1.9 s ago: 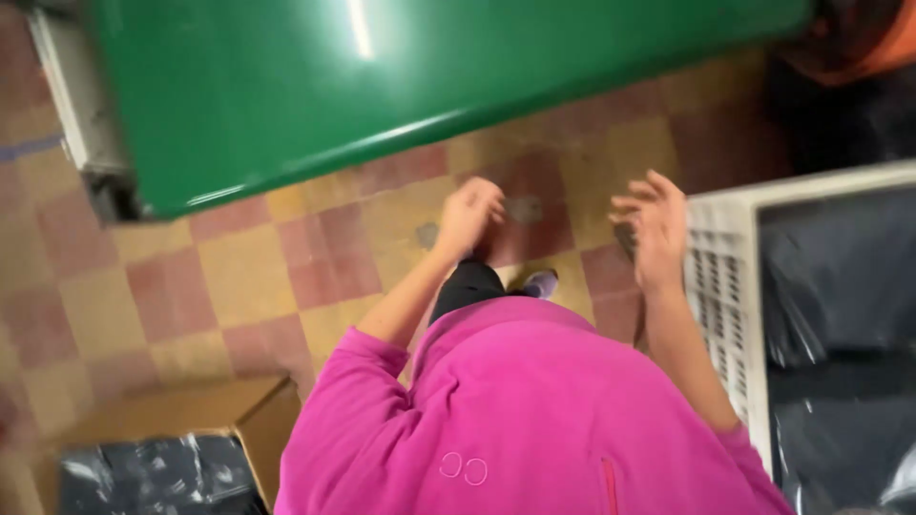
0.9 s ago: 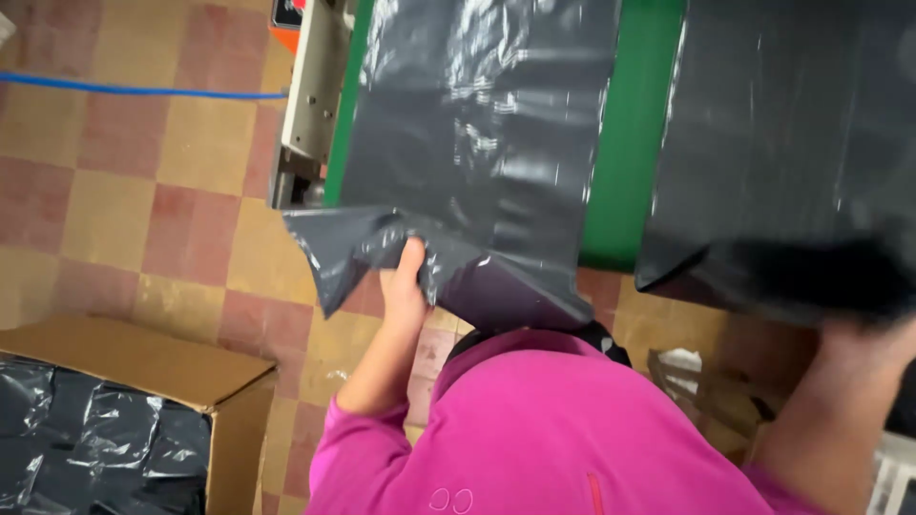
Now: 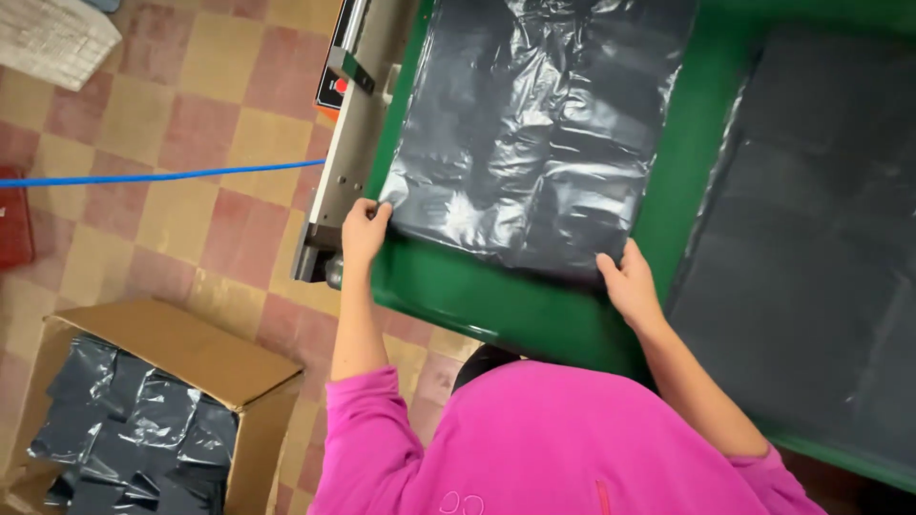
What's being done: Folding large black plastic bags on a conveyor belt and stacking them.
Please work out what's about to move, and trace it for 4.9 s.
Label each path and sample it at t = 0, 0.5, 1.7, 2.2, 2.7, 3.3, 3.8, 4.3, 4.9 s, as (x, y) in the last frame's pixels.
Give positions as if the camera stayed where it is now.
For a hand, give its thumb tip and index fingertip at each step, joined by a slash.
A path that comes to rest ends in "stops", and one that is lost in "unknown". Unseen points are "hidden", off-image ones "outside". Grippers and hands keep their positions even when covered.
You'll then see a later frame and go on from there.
glossy black plastic bag: (532, 132) (540, 144) (527, 194) (527, 219) (501, 237) (523, 276) (506, 240) (465, 165) (465, 165)
wide black plastic bag: (809, 236) (809, 236) (809, 236) (809, 236) (809, 236) (809, 236) (809, 236) (693, 222) (712, 171)
left hand: (387, 207)/(373, 209) (402, 245)/(389, 247) (426, 112)/(482, 127) (444, 139)/(425, 120) (440, 274)/(435, 211) (468, 224)/(460, 251) (482, 197)/(469, 176) (644, 133)/(656, 80) (650, 10)/outside
right hand: (598, 255)/(605, 249) (630, 282)/(642, 263) (629, 162)/(625, 152) (568, 297)/(563, 276) (556, 233)/(592, 199) (498, 343)/(491, 338) (578, 327)/(560, 317) (822, 174)/(859, 146) (857, 63)/(886, 48)

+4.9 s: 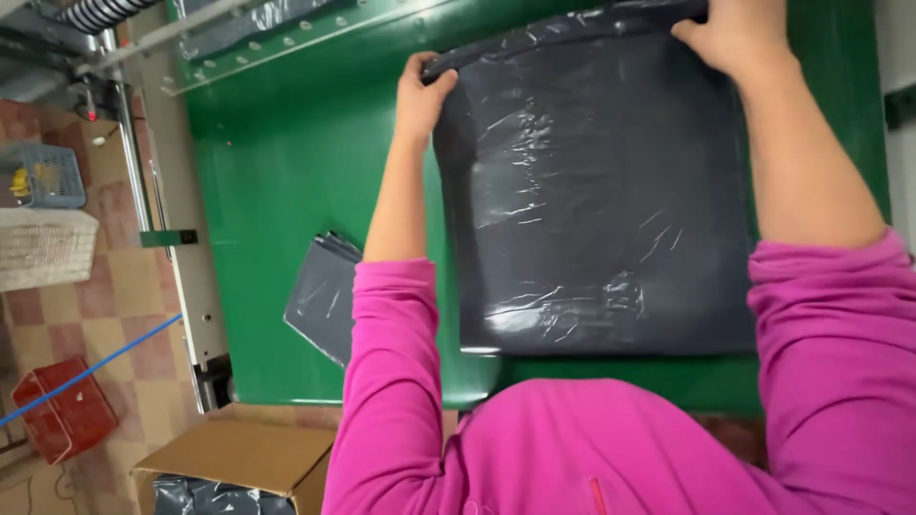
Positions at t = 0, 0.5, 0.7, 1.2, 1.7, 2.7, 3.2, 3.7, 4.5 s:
wide black plastic bag: (598, 186) (606, 201) (602, 238) (598, 291) (659, 326) (685, 307) (481, 266) (480, 265) (505, 448)
left hand: (456, 75)/(444, 59) (520, 151)/(526, 127) (423, 178)/(474, 176) (507, 384)/(494, 352) (615, 352)/(606, 347) (512, 391)/(491, 369) (382, 250)/(365, 242) (444, 289)/(409, 250) outside

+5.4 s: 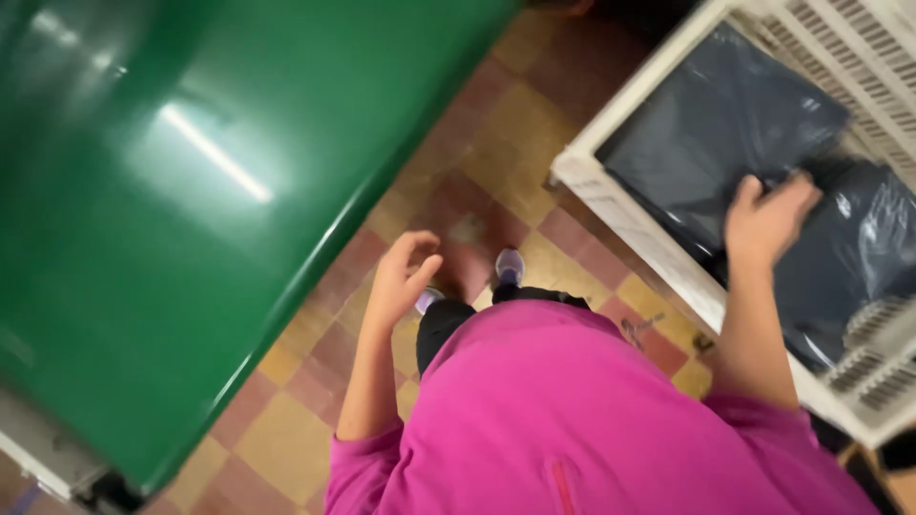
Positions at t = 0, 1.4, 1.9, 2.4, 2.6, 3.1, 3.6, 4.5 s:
glossy black plastic bag: hidden (74, 249) outside (32, 141) (22, 138) (78, 145) (61, 162) (132, 203)
wide black plastic bag: hidden (301, 44) outside stops
left hand: (439, 258)/(435, 238) (196, 368)/(195, 356) outside (95, 315)/(83, 322) (77, 296)/(33, 302) (134, 121)/(77, 87) outside/(57, 148) (144, 187)/(78, 164)
right hand: (752, 182)/(788, 166) (441, 111)/(430, 91) (183, 65)/(183, 98) (267, 160)/(269, 144) (297, 166)/(302, 150) outside (98, 19)/(76, 15) (144, 182)/(122, 126)

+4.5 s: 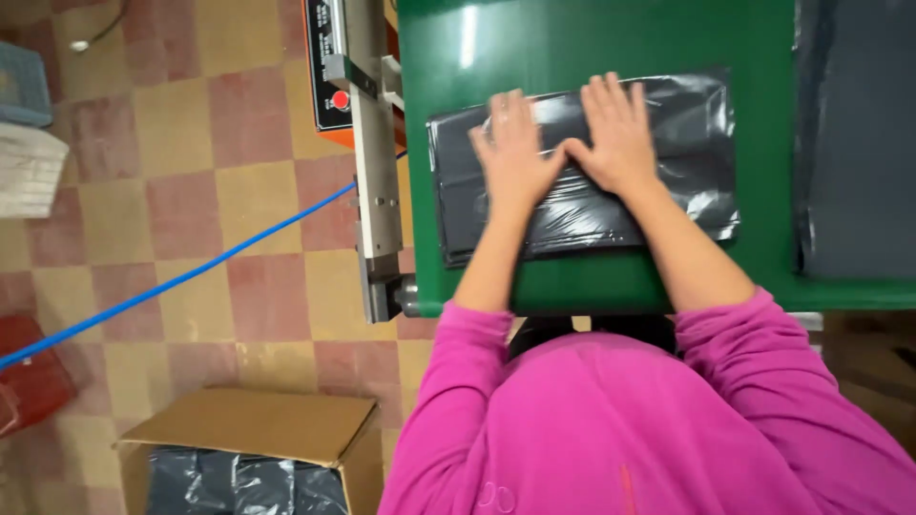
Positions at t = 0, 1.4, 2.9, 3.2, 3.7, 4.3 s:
glossy black plastic bag: (584, 169) (551, 182) (503, 173) stops
wide black plastic bag: (859, 140) (859, 140) (770, 47) (767, 46) (765, 80) (755, 133)
left hand: (556, 141)/(526, 93) (531, 138)/(507, 113) outside outside (610, 14)/(658, 24) (684, 205)/(680, 159)
right hand: (570, 141)/(593, 83) (721, 203)/(700, 200) outside outside outside (874, 193)/(869, 164)

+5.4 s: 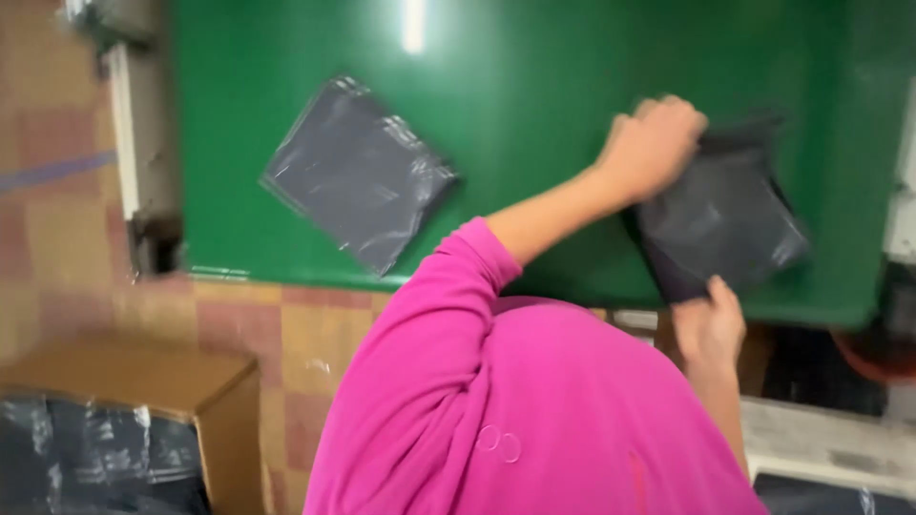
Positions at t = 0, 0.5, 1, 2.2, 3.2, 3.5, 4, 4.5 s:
wide black plastic bag: (719, 212) (480, 149) (447, 138) (651, 442) hidden hidden hidden hidden
glossy black plastic bag: hidden hidden hidden hidden hidden hidden (387, 142) (358, 69)
wide black plastic bag: hidden hidden hidden hidden hidden hidden (725, 162) (710, 43)
left hand: (686, 145)/(680, 133) (380, 142)/(360, 122) (427, 122)/(382, 72) (673, 488)/(714, 489) (458, 334)/(458, 321) (412, 315)/(416, 306) (357, 271)/(387, 264) (267, 113)/(282, 96)
right hand: (717, 276)/(709, 254) (532, 206)/(555, 180) (433, 215)/(450, 167) (687, 474)/(718, 456) (663, 358)/(675, 334) (671, 309)/(664, 289) (690, 292)/(665, 267) (875, 76)/(839, 61)

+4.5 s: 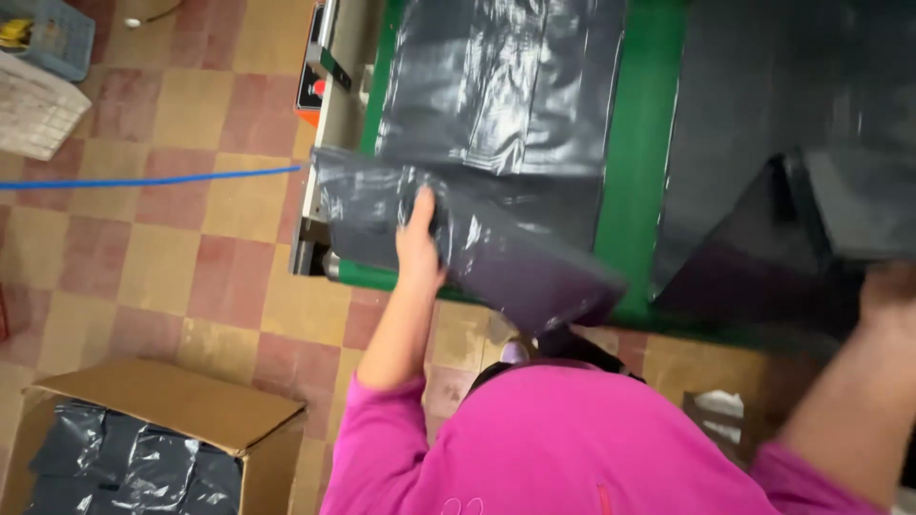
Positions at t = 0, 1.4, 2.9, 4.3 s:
glossy black plastic bag: (487, 164) (533, 175) (522, 248) (540, 288)
wide black plastic bag: (794, 172) (773, 308) stops
left hand: (426, 193)/(433, 181) (571, 202)/(567, 146) (509, 195)/(503, 159) (499, 248)/(490, 222)
right hand: outside (632, 99)/(653, 46) (496, 225)/(519, 186) (668, 370)/(654, 361)

